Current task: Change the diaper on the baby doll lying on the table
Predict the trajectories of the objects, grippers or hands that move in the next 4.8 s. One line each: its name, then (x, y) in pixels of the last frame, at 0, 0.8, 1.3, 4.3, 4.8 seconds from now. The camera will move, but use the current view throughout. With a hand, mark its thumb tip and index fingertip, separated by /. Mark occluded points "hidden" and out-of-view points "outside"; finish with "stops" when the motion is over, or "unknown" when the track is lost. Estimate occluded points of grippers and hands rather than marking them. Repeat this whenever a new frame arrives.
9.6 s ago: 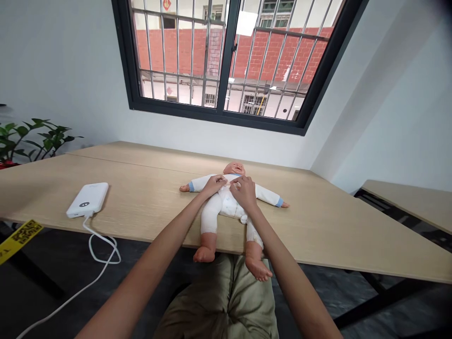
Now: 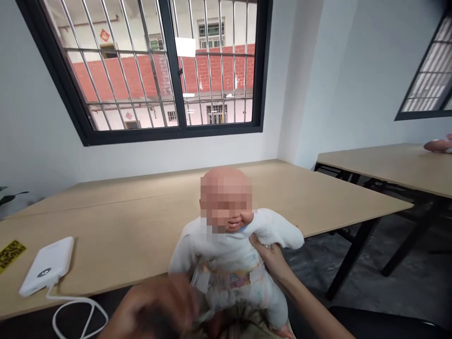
baby doll in white outfit: (230, 254) (253, 280) (255, 278) hidden hidden
white patterned diaper: (232, 285) (256, 322) (258, 319) hidden hidden
left hand: (187, 298)/(195, 297) (235, 299)/(225, 306) (230, 299)/(225, 293) unknown
right hand: (249, 236)/(246, 229) (271, 267)/(270, 251) (271, 266)/(271, 250) unknown

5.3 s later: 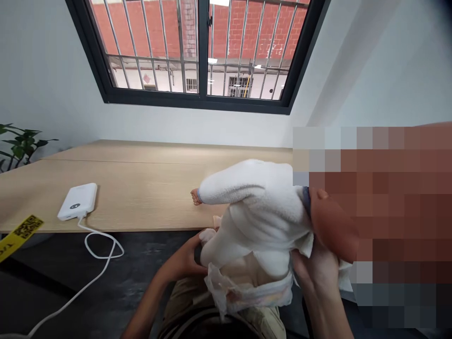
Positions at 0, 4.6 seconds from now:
baby doll in white outfit: (265, 226) (223, 174)
white patterned diaper: (249, 292) (235, 275)
left hand: (214, 274)/(218, 232) (219, 169)/(213, 164)
right hand: (317, 217)/(312, 211) (236, 165)/(236, 171)

